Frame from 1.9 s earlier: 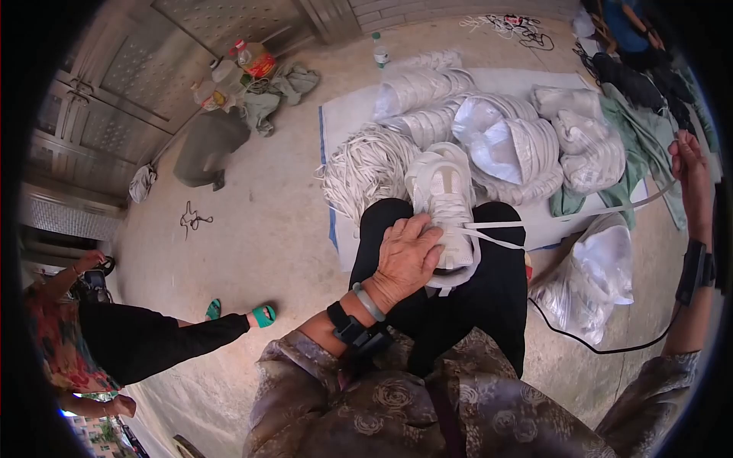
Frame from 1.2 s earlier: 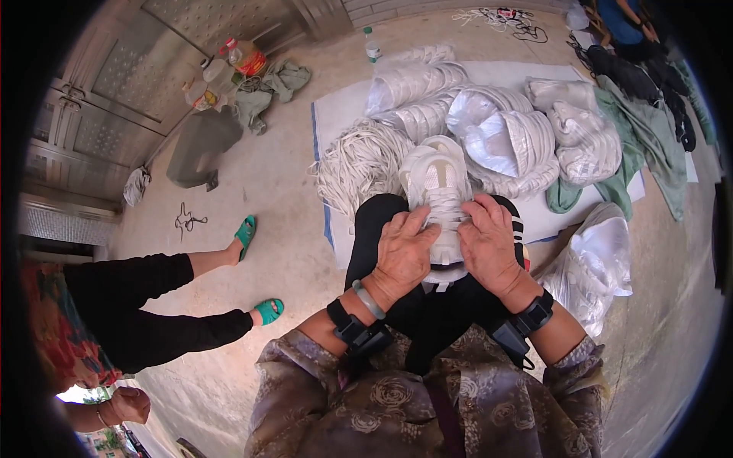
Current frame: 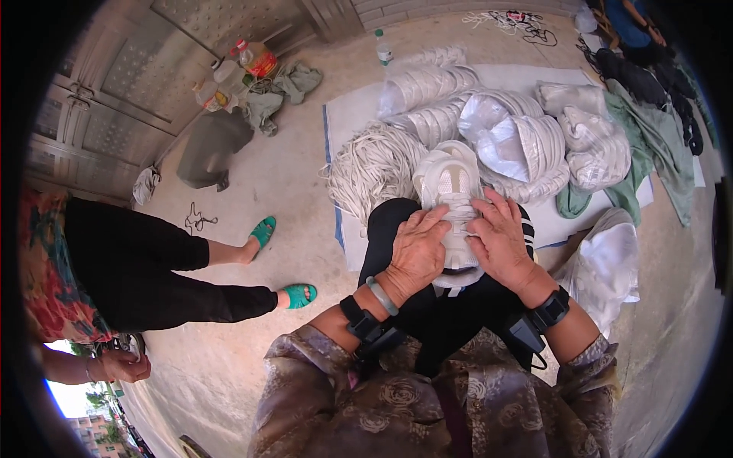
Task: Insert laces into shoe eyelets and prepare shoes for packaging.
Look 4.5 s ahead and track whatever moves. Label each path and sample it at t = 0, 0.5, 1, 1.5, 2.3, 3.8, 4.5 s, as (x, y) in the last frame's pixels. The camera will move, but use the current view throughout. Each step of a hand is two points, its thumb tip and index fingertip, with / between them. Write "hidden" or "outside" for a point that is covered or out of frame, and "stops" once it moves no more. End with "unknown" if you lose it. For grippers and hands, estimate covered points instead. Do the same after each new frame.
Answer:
white flat shoelace: (458, 213) (455, 211) (463, 206) (470, 224) stops
left hand: (433, 246)/(448, 227) (448, 240)/(445, 231) (434, 149)/(448, 153) (442, 202)/(459, 214) (449, 246)/(448, 234) (449, 232)/(445, 221) (443, 236)/(443, 215)
right hand: (477, 239)/(477, 231) (467, 238)/(467, 234) (485, 159)/(474, 174) (493, 208)/(488, 215) (483, 234)/(484, 226) (473, 243)/(473, 229) (483, 243)/(491, 217)

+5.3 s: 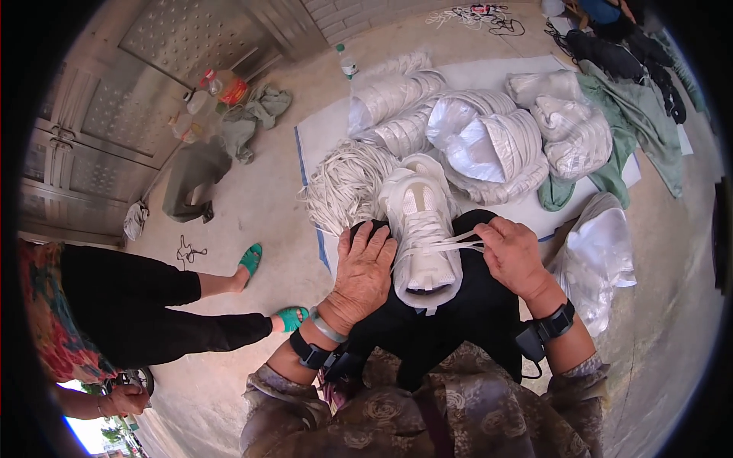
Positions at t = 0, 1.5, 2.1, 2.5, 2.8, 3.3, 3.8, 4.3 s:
left hand: (383, 267)/(388, 245) (301, 291)/(297, 281) (332, 272)/(337, 266) (334, 298)/(340, 293) (324, 288)/(326, 288) (231, 260)/(230, 255) (303, 280)/(305, 291) (381, 211)/(387, 218)
right hand: (489, 245)/(483, 232) (445, 253)/(442, 235) (472, 259)/(474, 258) (477, 259)/(481, 259) (490, 262)/(485, 250) (625, 217)/(624, 206) (558, 256)/(554, 273) (459, 221)/(452, 214)

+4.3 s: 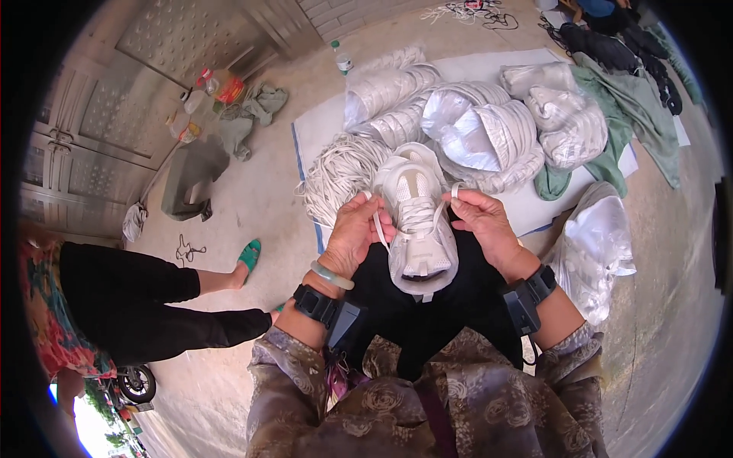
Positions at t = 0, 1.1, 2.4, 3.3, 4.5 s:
left hand: (377, 198)/(383, 205) (370, 239)/(381, 250) (375, 250)/(378, 251) (390, 236)/(392, 229) (417, 258)/(393, 234)
right hand: (455, 205)/(447, 199) (449, 218)/(450, 216) (450, 222)/(453, 220) (451, 227)/(459, 221) (489, 334)/(453, 323)

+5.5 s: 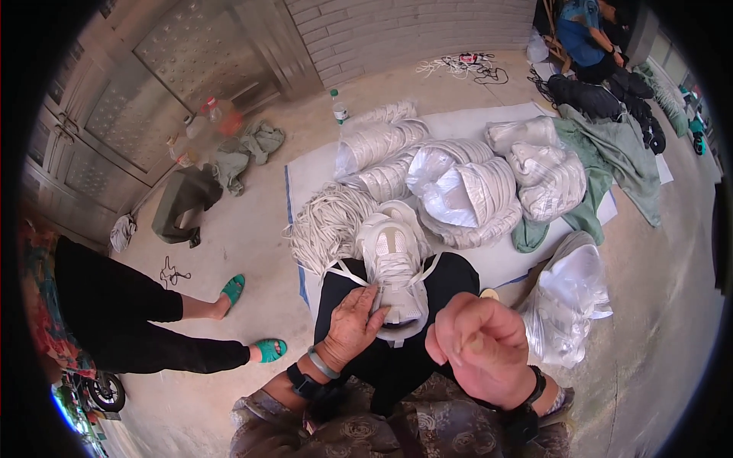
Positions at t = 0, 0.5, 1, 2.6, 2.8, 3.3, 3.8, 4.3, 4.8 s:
left hand: (382, 311)/(376, 286) (374, 304)/(371, 283) (371, 299)/(374, 287) (365, 297)/(365, 296) (359, 280)/(362, 277) (365, 276)/(373, 269) (369, 294)/(369, 275) (378, 284)/(370, 291) (370, 275)/(361, 285)
right hand: (477, 340)/(462, 348) (416, 289)/(416, 292) (391, 296)/(393, 292) (432, 314)/(433, 289) (429, 311)/(431, 292) (513, 326)/(514, 318) (436, 323)/(439, 306) (441, 314)/(436, 340) (431, 307)/(438, 311)

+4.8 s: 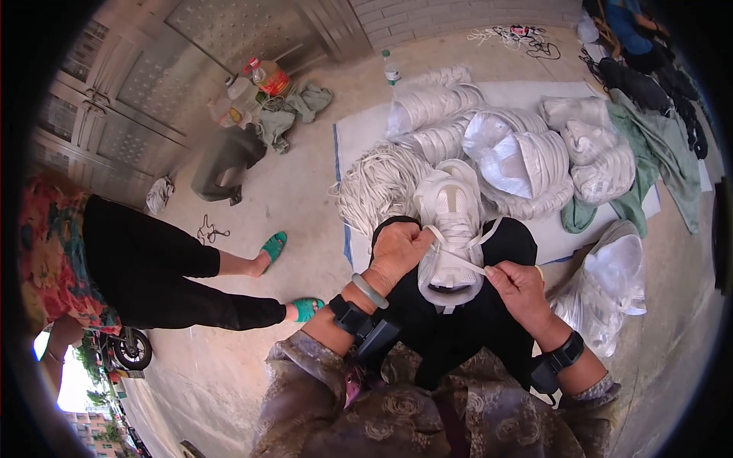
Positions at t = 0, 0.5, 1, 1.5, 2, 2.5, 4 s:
left hand: (427, 234)/(416, 244) (414, 235)/(413, 242) (432, 248)/(427, 254) (429, 250)/(425, 245) (430, 246)/(423, 243) (432, 261)/(421, 242) (310, 277)/(309, 266)
right hand: (489, 272)/(494, 278) (482, 276)/(478, 268) (525, 304)/(519, 292) (472, 271)/(484, 253) (469, 279)/(485, 259) (502, 278)/(507, 266) (479, 275)/(485, 251)

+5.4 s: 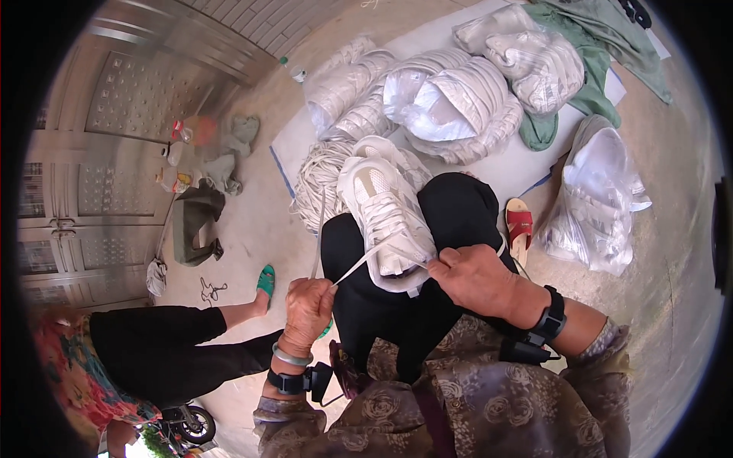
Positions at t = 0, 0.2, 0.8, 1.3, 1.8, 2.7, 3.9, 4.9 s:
left hand: (332, 288)/(331, 289) (311, 282)/(309, 283) (217, 288)/(222, 292) (350, 271)/(355, 282) (352, 236)/(359, 238) (362, 241)/(360, 228) (372, 243)/(363, 228) (383, 259)/(372, 240)
right hand: (447, 277)/(440, 267) (472, 248)/(466, 238) (605, 129)/(604, 123) (458, 232)/(451, 239) (436, 206)/(432, 207) (429, 214)/(430, 212) (437, 227)/(450, 225) (392, 254)/(394, 246)

